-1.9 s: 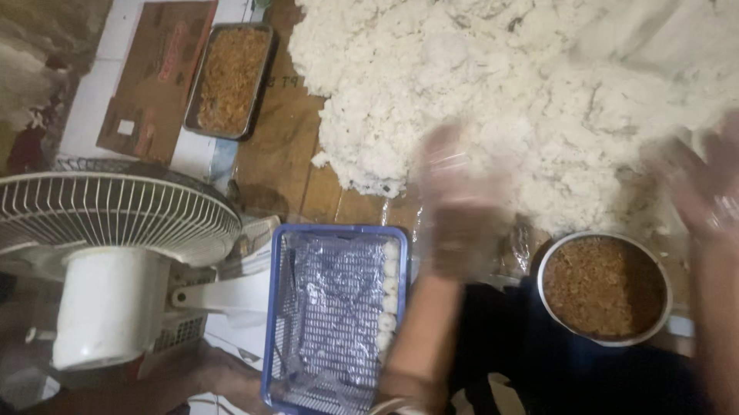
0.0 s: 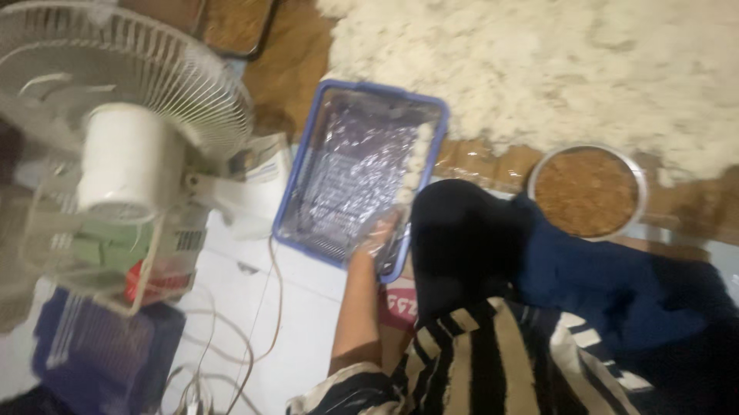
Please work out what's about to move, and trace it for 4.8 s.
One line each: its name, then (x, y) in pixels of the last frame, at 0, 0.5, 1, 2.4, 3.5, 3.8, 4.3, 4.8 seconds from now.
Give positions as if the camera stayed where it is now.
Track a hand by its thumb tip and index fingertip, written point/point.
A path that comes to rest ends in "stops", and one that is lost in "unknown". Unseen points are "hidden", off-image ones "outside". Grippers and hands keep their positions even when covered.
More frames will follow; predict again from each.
left hand: (397, 219)/(388, 207) (435, 118)/(418, 99) (512, 141)/(523, 109) (524, 129)/(515, 116) outside outside outside outside
right hand: (689, 201)/(711, 189) (669, 192)/(672, 188) (643, 182)/(653, 167) (635, 110)/(639, 102) outside outside outside outside

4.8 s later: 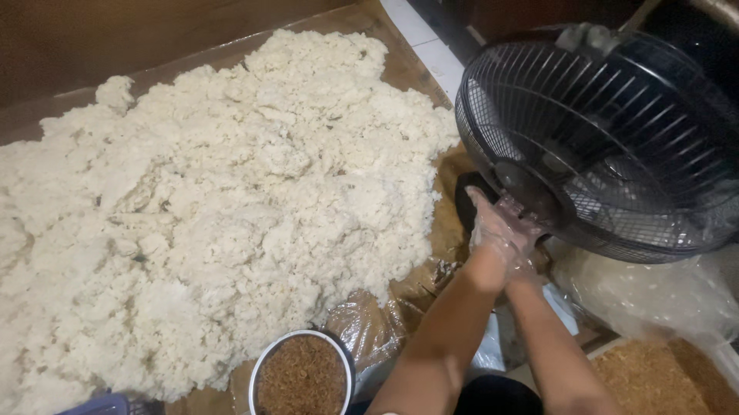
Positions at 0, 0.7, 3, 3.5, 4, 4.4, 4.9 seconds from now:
black electric fan: (577, 156) (595, 152) (493, 224) stops
left hand: (468, 191)/(517, 184) (455, 168)/(503, 174) (316, 238)/(360, 229) (133, 351)/(199, 312) (207, 353)/(232, 338) (253, 350)/(259, 349) (249, 339)/(260, 333)
right hand: (479, 220)/(502, 195) (472, 245)/(486, 223) unknown

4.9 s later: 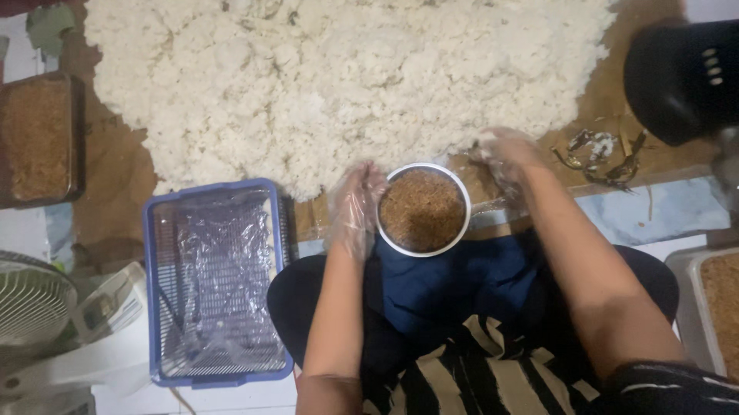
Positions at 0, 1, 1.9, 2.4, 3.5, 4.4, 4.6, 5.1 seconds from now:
white rice ball: hidden (401, 186) (404, 195) (411, 202) (397, 201) (416, 189) (406, 183) (414, 194)
left hand: (363, 164)/(370, 162) (378, 166)/(405, 160) (404, 188)/(404, 186) (398, 185)/(408, 184) (375, 173)/(406, 174) (412, 164)/(419, 165) (396, 167)/(420, 178) (411, 174)/(426, 176)
right hand: (478, 138)/(473, 129) (429, 191)/(419, 174) (432, 208)/(422, 197) (417, 196)/(412, 189) (397, 200)/(393, 180) (413, 191)/(408, 184) (435, 172)/(430, 161) (434, 184)/(429, 176)

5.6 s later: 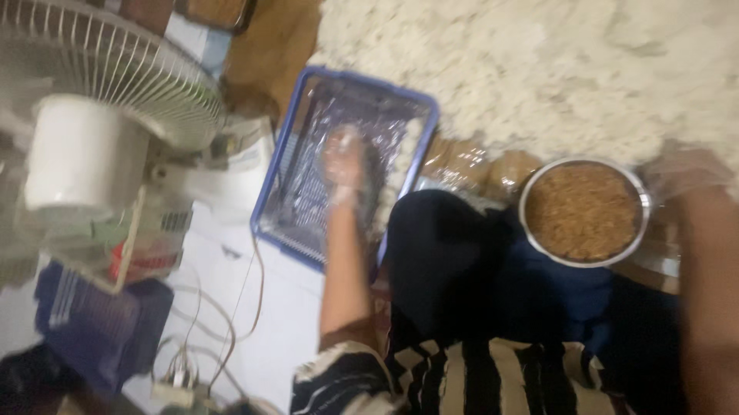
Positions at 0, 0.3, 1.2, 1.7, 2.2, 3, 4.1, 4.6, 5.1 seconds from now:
white rice ball: (344, 144) (353, 236) (362, 248) stops
white rice ball: hidden hidden hidden (560, 188) (549, 177) (547, 178) (555, 188) (559, 198) (552, 190)
left hand: (365, 140)/(361, 143) (354, 242)/(358, 225) (550, 152)/(541, 137) (559, 153)/(581, 161) (540, 151)/(554, 152) (539, 164)/(550, 156) (542, 179)/(554, 162) (542, 192)/(577, 176) (544, 162)/(557, 166)
right hand: (640, 181)/(664, 166) (651, 189)/(667, 180) (652, 189)/(650, 180) (575, 192)/(576, 180) (555, 191)/(566, 179) (564, 213)/(559, 210) (584, 215)/(582, 214) (562, 187)/(561, 181) (567, 192)/(559, 179)

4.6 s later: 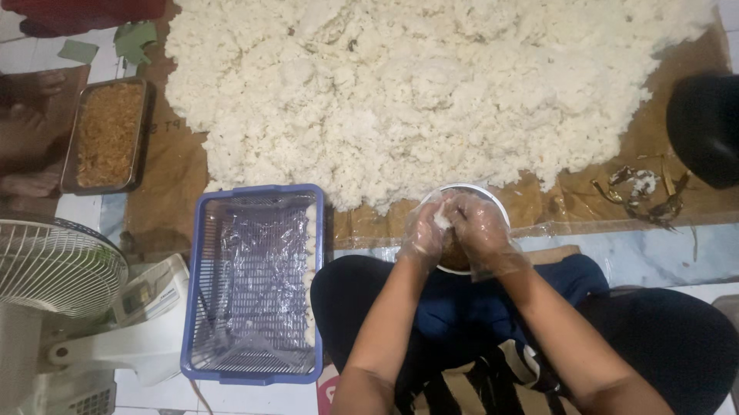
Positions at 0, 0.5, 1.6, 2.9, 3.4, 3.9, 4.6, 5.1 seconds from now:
white rice ball: (442, 218) (440, 215) (438, 212) (309, 340) (307, 342) stops
white rice ball: hidden hidden hidden hidden hidden hidden (489, 127) (444, 201)
left hand: (438, 219)/(454, 198) (432, 197)/(444, 196) (424, 186)/(439, 195) (310, 337)/(312, 325) (305, 270)/(293, 264) (421, 185)/(417, 185) (428, 191)/(430, 194) (421, 188)/(443, 186)
right hand: (447, 210)/(445, 205) (456, 212)/(446, 205) (446, 207)/(441, 191) (535, 194)/(544, 191) (499, 175)/(493, 166) (488, 180)/(497, 168) (476, 139)/(474, 132) (448, 201)/(450, 184)

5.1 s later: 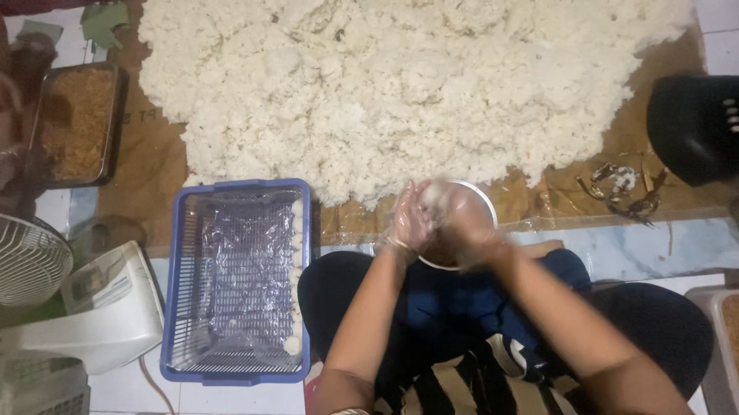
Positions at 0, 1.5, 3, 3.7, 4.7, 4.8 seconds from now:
white rice ball: (432, 197) (424, 198) (432, 206) (429, 199) (418, 209) (422, 213)
left hand: (409, 184)/(431, 182) (416, 195)/(416, 186) (423, 205)/(426, 198) (413, 187)/(430, 195) (405, 189)/(423, 195) (413, 190)/(427, 196)
right hand: (436, 197)/(438, 180) (439, 195)/(439, 194) (445, 211)/(435, 198) (435, 187)/(433, 171) (427, 210)/(419, 193) (425, 213)/(420, 205)

